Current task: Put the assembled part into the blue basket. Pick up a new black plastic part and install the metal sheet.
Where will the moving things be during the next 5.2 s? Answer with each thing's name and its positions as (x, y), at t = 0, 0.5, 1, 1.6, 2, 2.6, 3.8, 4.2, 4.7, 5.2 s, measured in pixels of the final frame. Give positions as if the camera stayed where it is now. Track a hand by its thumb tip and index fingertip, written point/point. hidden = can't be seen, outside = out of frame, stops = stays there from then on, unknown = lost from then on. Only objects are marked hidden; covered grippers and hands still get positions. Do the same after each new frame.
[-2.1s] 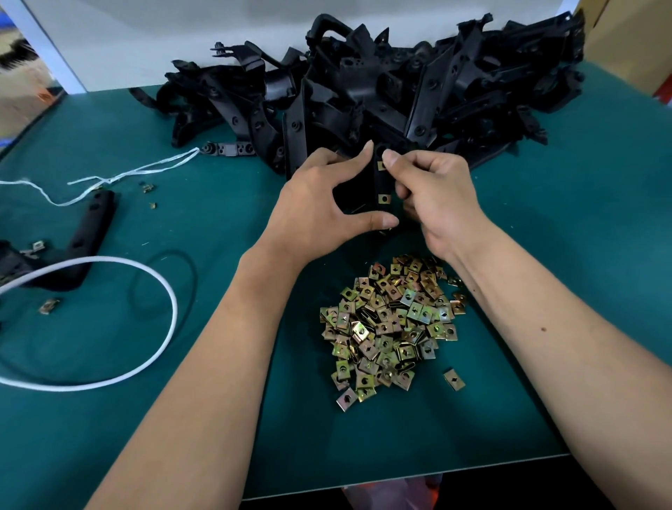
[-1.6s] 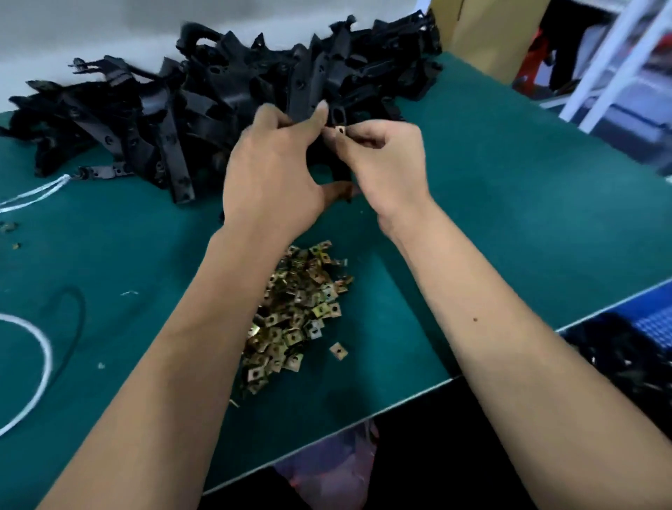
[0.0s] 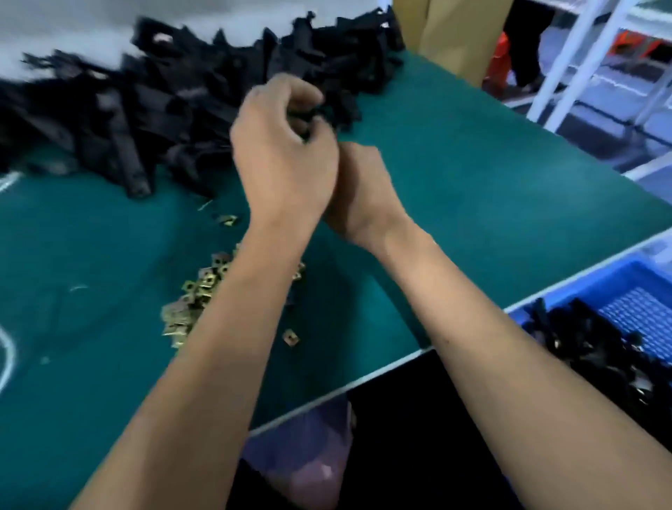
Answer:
black plastic part: (124, 147) (112, 130) (35, 126) (146, 137) (122, 135) (163, 155) (181, 166) (168, 165) (173, 177) (182, 188)
small brass metal clip: (228, 220) hidden hidden (220, 155) (225, 164) (218, 174) (205, 173) (190, 179) (185, 193) (205, 200)
small brass metal clip: hidden hidden hidden (216, 252) (216, 252) (216, 252) (216, 252) (216, 252) (220, 241) (221, 182)
left hand: (307, 122)/(319, 100) (152, 187)/(120, 156) outside (80, 149)/(86, 166) (37, 147)/(35, 160) (152, 163)/(133, 158) (226, 194)/(172, 138) (210, 200)/(156, 131) (193, 217)/(175, 142) (218, 213)/(179, 143)

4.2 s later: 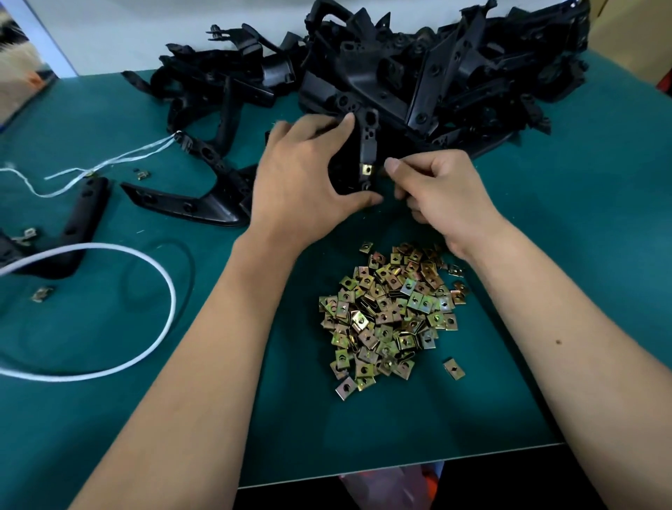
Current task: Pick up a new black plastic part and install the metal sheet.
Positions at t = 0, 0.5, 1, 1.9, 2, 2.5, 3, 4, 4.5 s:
black plastic part: (352, 152) (353, 165) (357, 178) (366, 180) (366, 179) (371, 182) (376, 190) (478, 142) outside
small brass metal clip: (366, 169) (357, 184) (374, 193) (384, 196) (385, 197) (390, 200) (395, 206) hidden hidden
small brass metal clip: (366, 247) (371, 237) (387, 177) (392, 163) (393, 164) (396, 165) (393, 172) (497, 121) hidden
left hand: (382, 196)/(344, 115) (357, 209)/(359, 129) (387, 210)/(361, 130) (395, 216)/(372, 133) (396, 218)/(373, 133) (401, 224)/(379, 131) (407, 231)/(384, 137) (491, 173)/(484, 73) outside
right hand: (390, 161)/(390, 190) (365, 235)/(378, 231) (389, 178)/(387, 172) (401, 169)/(398, 159) (401, 169)/(398, 160) (400, 167)/(413, 159) (395, 172)/(421, 167) (478, 164)/(507, 210) outside

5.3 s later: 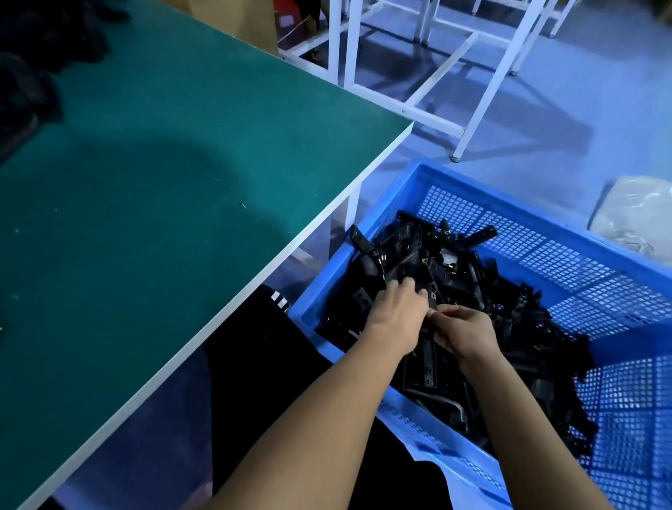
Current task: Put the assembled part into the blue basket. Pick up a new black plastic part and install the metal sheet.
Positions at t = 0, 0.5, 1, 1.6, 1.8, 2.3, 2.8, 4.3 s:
black plastic part: (424, 297) (415, 308) hidden hidden hidden hidden hidden hidden
left hand: (411, 328)/(419, 291) (399, 314)/(403, 298) (224, 100)/(233, 86) outside outside unknown
right hand: (427, 313)/(430, 315) (421, 314)/(438, 335) (263, 132)/(271, 155) outside outside outside outside outside

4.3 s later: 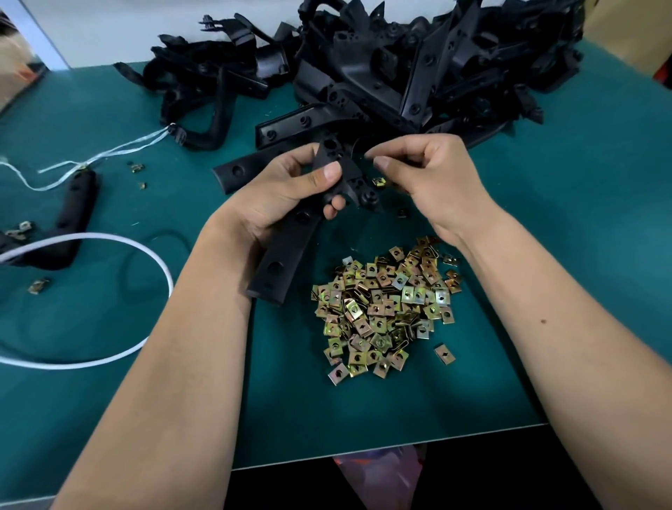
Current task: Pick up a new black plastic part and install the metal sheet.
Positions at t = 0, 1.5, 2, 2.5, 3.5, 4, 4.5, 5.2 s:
black plastic part: (313, 200) (320, 208) (320, 210) (323, 214) (306, 196) stops
small brass metal clip: (373, 161) (360, 160) (360, 165) (361, 174) (326, 143) stops
small brass metal clip: hidden hidden hidden hidden (402, 213) (399, 199) (358, 166) (369, 158)
left hand: (342, 172)/(342, 169) (353, 182)/(350, 180) (356, 184)/(355, 178) (362, 192)/(360, 189) (338, 166)/(336, 163) (340, 173)/(339, 166) (343, 181)/(341, 164) (340, 176)/(339, 163)
right hand: (377, 163)/(369, 154) (361, 159)/(363, 176) (360, 159)/(367, 177) (363, 164)/(368, 184) (396, 163)/(398, 167) (391, 189)/(397, 199) (361, 153)/(365, 173) (376, 166)/(369, 158)

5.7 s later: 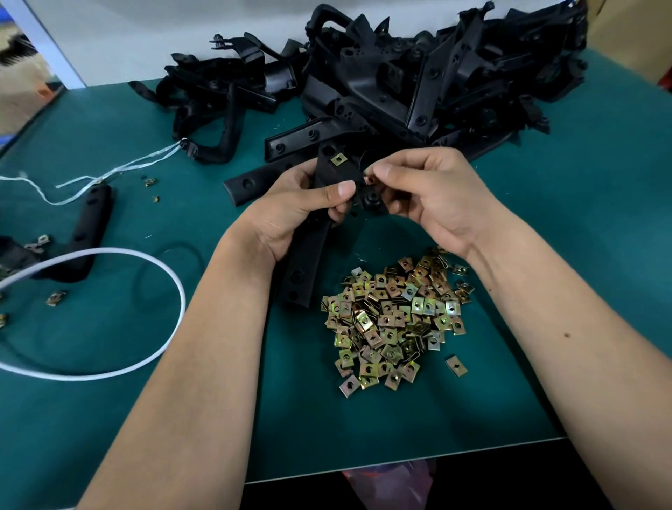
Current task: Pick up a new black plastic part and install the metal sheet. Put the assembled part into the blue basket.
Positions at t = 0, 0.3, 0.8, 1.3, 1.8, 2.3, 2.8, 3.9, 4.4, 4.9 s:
black plastic part: (318, 215) (321, 219) (327, 221) (326, 206) (362, 183) outside outside hidden hidden hidden
black plastic part: (265, 177) (265, 177) (265, 177) (265, 177) (265, 177) hidden hidden (309, 161) (265, 108) (335, 145)
small brass metal clip: (338, 159) (346, 165) (355, 170) (342, 149) (396, 127) hidden hidden hidden hidden hidden
small brass metal clip: (370, 180) (373, 190) (372, 200) (363, 179) (413, 167) hidden hidden hidden hidden hidden
small brass metal clip: hidden hidden hidden hidden hidden hidden hidden (378, 204) (383, 182) (389, 156)
left hand: (353, 192)/(351, 177) (359, 198)/(359, 179) (368, 202)/(361, 184) (345, 163)/(348, 156) (393, 142)/(396, 124) outside outside (302, 183)/(279, 157) (243, 118)/(252, 160) (322, 132)/(291, 177)
right hand: (375, 179)/(368, 179) (377, 188)/(375, 168) (373, 195)/(373, 169) (351, 192)/(363, 191) (396, 178)/(420, 186) outside outside (380, 200)/(408, 201) (408, 188)/(401, 179) (390, 169)/(386, 149)

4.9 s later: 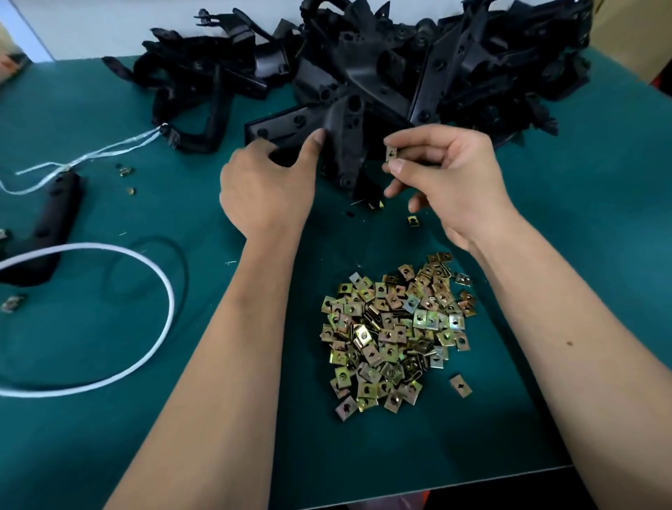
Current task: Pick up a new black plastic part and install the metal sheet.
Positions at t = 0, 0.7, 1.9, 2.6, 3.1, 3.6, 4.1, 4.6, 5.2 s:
black plastic part: (336, 142) (344, 151) (333, 146) (360, 153) (362, 156) (361, 157) (360, 163) (382, 136) outside
small brass metal clip: (392, 154) (374, 166) (349, 166) (373, 175) (375, 180) (373, 183) (370, 198) (380, 180) hidden
small brass metal clip: hidden hidden (393, 197) (397, 141) (395, 144) (393, 146) (382, 163) (397, 141) hidden
left hand: (319, 124)/(284, 173) (331, 133)/(296, 184) (316, 134)/(281, 185) (342, 140)/(303, 189) (346, 144)/(306, 190) (345, 146)/(305, 190) (349, 155)/(309, 185) (351, 131)/(296, 132) outside
right hand: (392, 168)/(388, 147) (381, 172)/(381, 161) (390, 183)/(390, 193) (403, 152)/(397, 143) (400, 157)/(400, 139) (397, 158)/(396, 143) (385, 171)/(392, 142) (402, 154)/(415, 135) outside

